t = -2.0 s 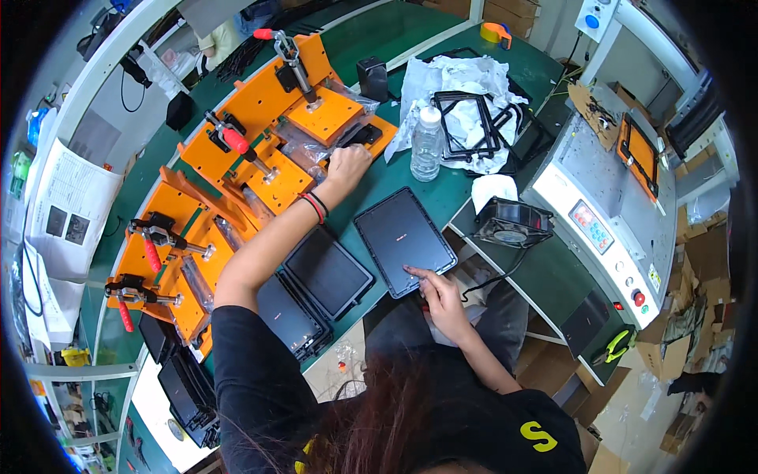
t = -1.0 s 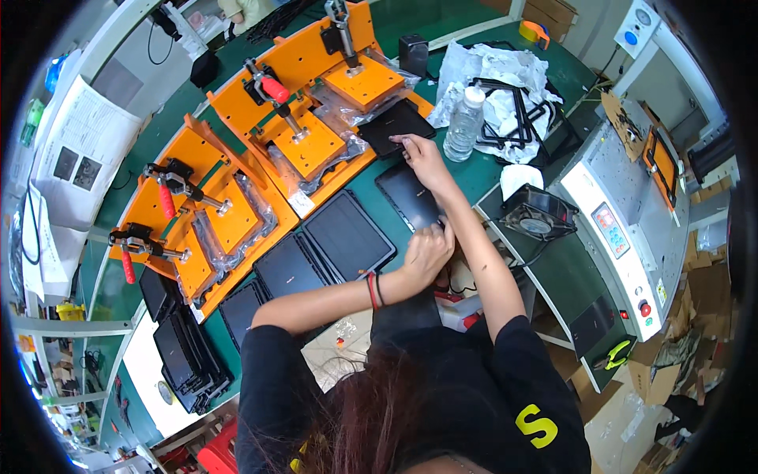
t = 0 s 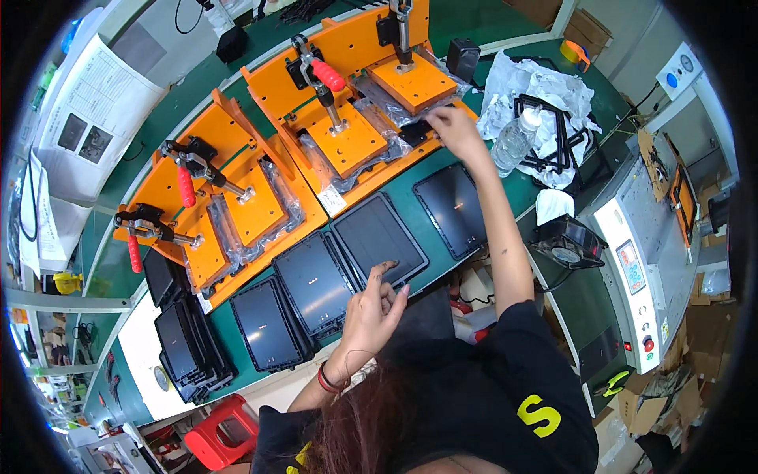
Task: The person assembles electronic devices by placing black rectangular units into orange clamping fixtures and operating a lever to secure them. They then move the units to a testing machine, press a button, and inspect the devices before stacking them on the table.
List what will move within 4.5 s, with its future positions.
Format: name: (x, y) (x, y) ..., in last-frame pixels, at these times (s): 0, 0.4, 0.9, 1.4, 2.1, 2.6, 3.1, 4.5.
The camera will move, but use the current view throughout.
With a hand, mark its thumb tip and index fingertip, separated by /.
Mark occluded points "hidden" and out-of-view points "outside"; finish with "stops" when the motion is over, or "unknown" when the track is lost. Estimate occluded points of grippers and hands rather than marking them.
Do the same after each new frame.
black tablet back cover: (417, 132) (431, 125) hidden hidden hidden hidden hidden hidden
black tablet back cover: (452, 210) (452, 210) (452, 210) (462, 206) (390, 225) (393, 223) (413, 214) (413, 214)
black tablet back cover: (178, 339) (178, 339) (178, 339) (178, 339) (178, 339) (178, 339) (217, 343) (367, 267)
red-handled toggle clamp lever: (400, 8) outside (414, 27) (432, 34) stops
left hand: (403, 290)/(391, 266) (406, 292)/(396, 267) (390, 289)/(385, 268) (435, 169)/(424, 156) (375, 195)/(361, 179) (233, 296)/(209, 295) (230, 365)/(204, 376) (257, 234)/(305, 186)
right hand: (426, 114)/(424, 112) outside (413, 5)/outside (482, 237)/(496, 236) (419, 273)/(422, 278) (389, 293)/(394, 290) (213, 322)/(212, 311) (425, 283)/(420, 299)

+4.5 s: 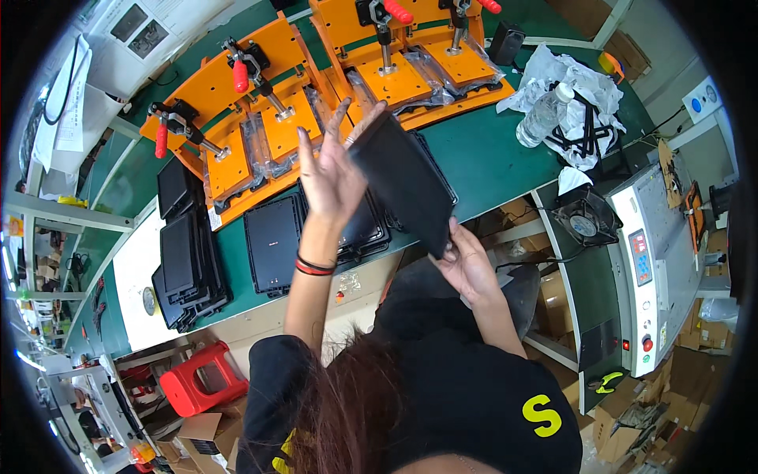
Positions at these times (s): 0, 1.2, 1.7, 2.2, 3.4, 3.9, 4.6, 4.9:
black tablet back cover: (403, 178) (436, 187) stops
black rectangular plastic frame: hidden hidden hidden (420, 453) (638, 373) (649, 311) (639, 354) (628, 382)
left hand: (301, 127)/(352, 102) (464, 149)/(475, 143) (603, 340)/(613, 343) (604, 299)/(608, 295) (619, 311)/(622, 311) (628, 276)/(634, 263) (667, 284)/(664, 256) (670, 291)/(670, 242)
right hand: (450, 218)/(443, 233) (510, 259)/(513, 253) outside (425, 460)/(424, 465) (566, 391)/(582, 387) (565, 355)/(584, 348) (585, 383)/(593, 380) (576, 402)/(584, 401)

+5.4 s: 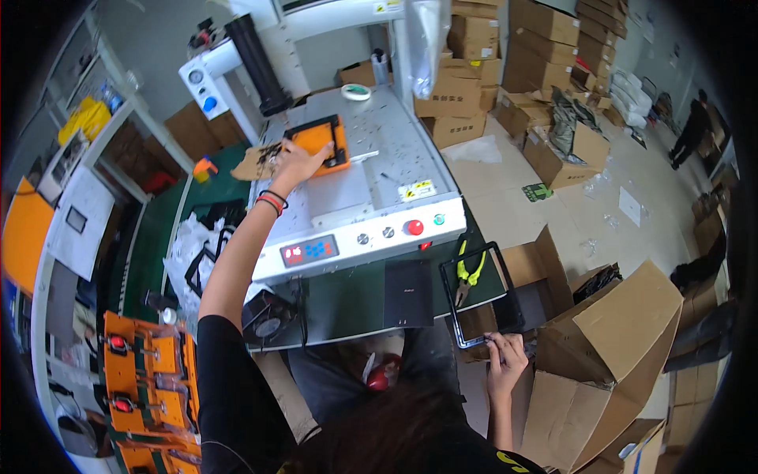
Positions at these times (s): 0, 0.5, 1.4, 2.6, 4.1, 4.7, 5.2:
black rectangular plastic frame: (480, 294) (491, 297) (319, 168) (316, 158) stops
black rectangular plastic frame: (315, 145) (316, 145) (189, 363) (331, 311) (290, 330) (276, 334) (286, 336)
flat black panel with logo: (409, 293) (409, 293) (409, 293) (409, 293) (409, 293) (319, 325) (291, 331)
left hand: (333, 147)/(281, 139) (340, 145)/(284, 131) (217, 398)/(164, 367) (352, 371)/(285, 302) (261, 349)/(306, 295) (255, 355)/(286, 300) (256, 367)/(288, 310)
right hand: (488, 343)/(491, 334) (500, 345)/(502, 337) (322, 193)/(325, 187) (411, 281)/(414, 221) (398, 330)/(441, 295) (340, 376)/(379, 309) (324, 386)/(347, 321)

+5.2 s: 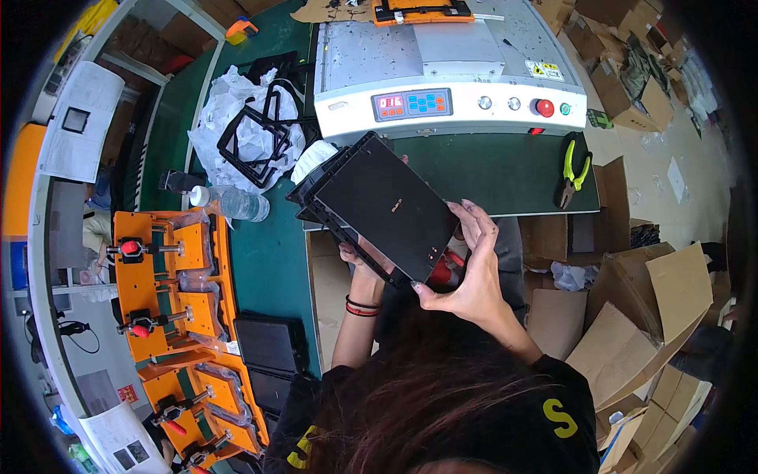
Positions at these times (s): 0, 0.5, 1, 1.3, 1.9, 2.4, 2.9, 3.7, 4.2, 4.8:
black rectangular plastic frame: (377, 213) (377, 218) (380, 216) (408, 223) (455, 237) (388, 259) (278, 346) (265, 417) (262, 409) (267, 391)
flat black panel with logo: (388, 207) (387, 212) (384, 214) (407, 222) (455, 237) (388, 259) (277, 346) (263, 421) (260, 411) (266, 392)
red-handled toggle clamp lever: (174, 427) (174, 427) (174, 427) (174, 427) (174, 427) (174, 427) (174, 427) (174, 427) (174, 427) (154, 410)
left hand: (330, 259)/(369, 179) (340, 253)/(380, 165) (328, 249)/(384, 167) (340, 237)/(421, 174) (417, 238)/(417, 215) (359, 273)/(346, 254) (286, 368)/(262, 358) (256, 438)/(250, 424) (254, 424)/(253, 411) (112, 392)/(103, 405)
right hand: (420, 284)/(471, 201) (416, 285)/(466, 208) (412, 285)/(456, 213) (486, 227)/(490, 189) (483, 198)/(464, 203) (394, 224)/(385, 209) (303, 346)/(284, 319) (313, 416)/(273, 406) (304, 416)/(284, 414) (298, 394)/(287, 390)

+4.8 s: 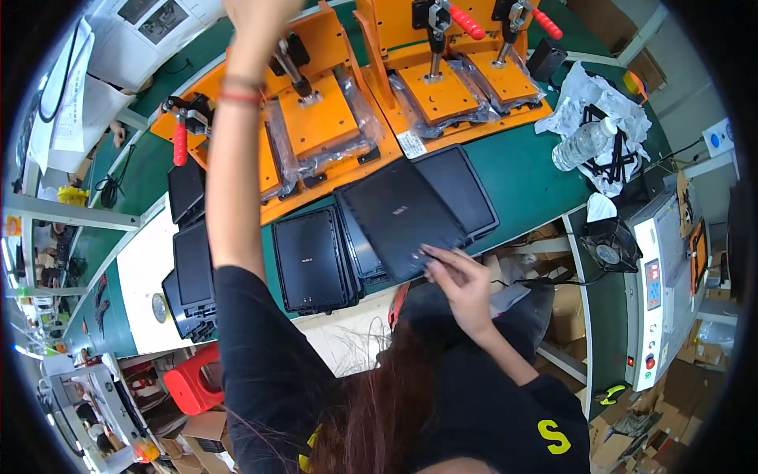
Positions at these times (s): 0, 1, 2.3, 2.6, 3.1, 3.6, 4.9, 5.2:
black rectangular plastic frame: (400, 216) (427, 212) (441, 204) (435, 203) (447, 210) (445, 212) (328, 158) (337, 158)
flat black panel with logo: (400, 216) (427, 212) (441, 204) (435, 203) (447, 210) (445, 212) (328, 158) (337, 158)
black tablet back cover: hidden hidden (321, 157) (321, 157) (322, 151) (328, 149) (277, 289) (285, 284)
clear plastic sheet: (334, 155) (328, 153) (195, 253) stops
red-handled toggle clamp lever: (272, 30) (255, 36) stops
left hand: outside (298, 171)/(283, 156) (186, 316)/(168, 310) (269, 216)/(259, 204) (297, 159)/(275, 134) (296, 159)/(279, 142) (247, 314)/(256, 311) (253, 311)/(261, 308)
right hand: (427, 263)/(421, 245) (460, 254)/(455, 235) (479, 241)/(474, 225) (476, 239)/(470, 224) (475, 247)/(470, 231) (471, 242)/(467, 228) (342, 157)/(342, 148) (347, 160)/(347, 150)

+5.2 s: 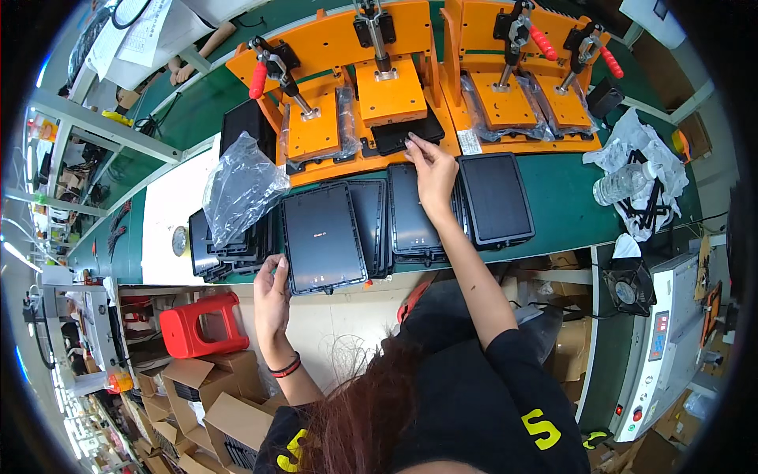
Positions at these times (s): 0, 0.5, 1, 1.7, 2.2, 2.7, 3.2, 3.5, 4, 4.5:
black tablet back cover: (323, 238) (347, 222) (497, 183) (488, 198) stops
clear plastic sheet: (242, 187) (242, 187) (242, 187) (234, 191) (351, 197) (397, 186) (397, 143) (391, 135) stops
left hand: (282, 258)/(290, 258) (305, 243)/(313, 241) (482, 207)/(452, 184) (193, 201)/(195, 218) (278, 218)/(275, 189) (343, 170)/(347, 168) (375, 138)/(351, 97) (354, 121)/(344, 85) (368, 151)/(350, 105) (366, 154)/(340, 99)
right hand: (411, 142)/(413, 133) (412, 154)/(413, 140) (536, 189)/(530, 173) (262, 175)/(282, 154) (402, 220)/(392, 182) (425, 144)/(419, 140) (433, 114)/(434, 92) (424, 122)/(419, 104) (417, 137)/(417, 97) (431, 53)/(429, 44)

